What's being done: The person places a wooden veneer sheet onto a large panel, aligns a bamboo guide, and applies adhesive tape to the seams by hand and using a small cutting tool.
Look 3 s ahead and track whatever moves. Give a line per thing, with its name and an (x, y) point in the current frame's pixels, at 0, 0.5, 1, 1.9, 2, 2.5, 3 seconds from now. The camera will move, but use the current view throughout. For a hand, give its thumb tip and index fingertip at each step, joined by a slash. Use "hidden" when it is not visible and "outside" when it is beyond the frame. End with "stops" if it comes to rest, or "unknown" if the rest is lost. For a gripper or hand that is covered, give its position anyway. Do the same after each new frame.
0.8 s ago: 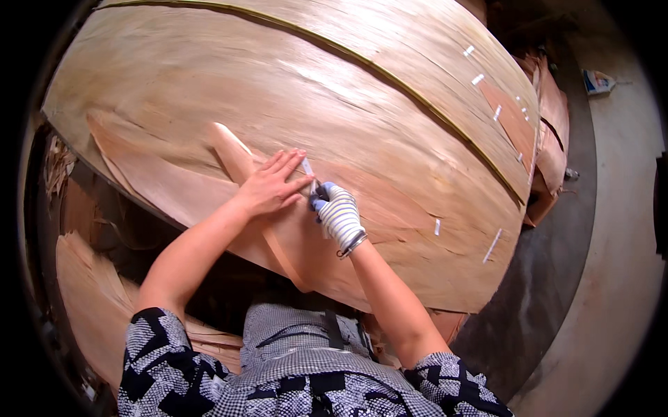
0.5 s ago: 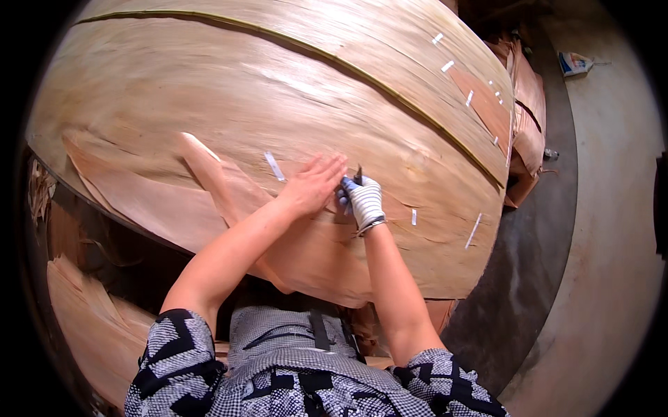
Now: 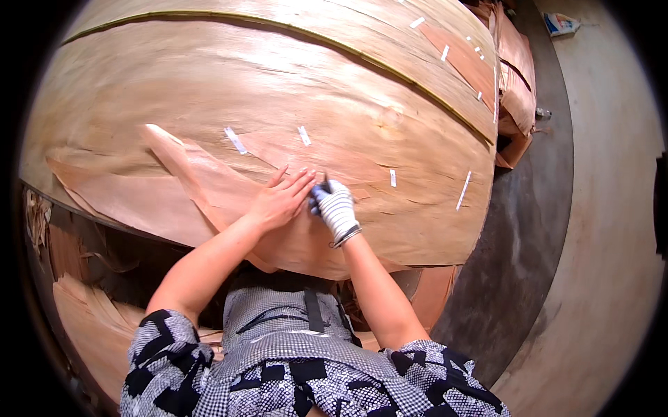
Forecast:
long pinkish veneer offcut: (224, 208) (236, 214) (236, 226) (472, 269) (480, 288) (501, 305) (501, 305)
small dark cutting tool: (325, 185) (408, 192) (434, 256) (460, 338) (462, 345) hidden hidden
left hand: (301, 198)/(312, 179) (289, 262)/(306, 237) (298, 283)/(305, 265) (486, 310)/(482, 304) (488, 326)/(485, 322) (491, 276)/(487, 275) (510, 204)/(506, 201)
right hand: (315, 184)/(317, 190) (397, 190)/(401, 196) (330, 296)/(333, 269) (473, 341)/(483, 334) (475, 338)/(482, 331) (512, 340)/(511, 340) (543, 272)/(545, 273)

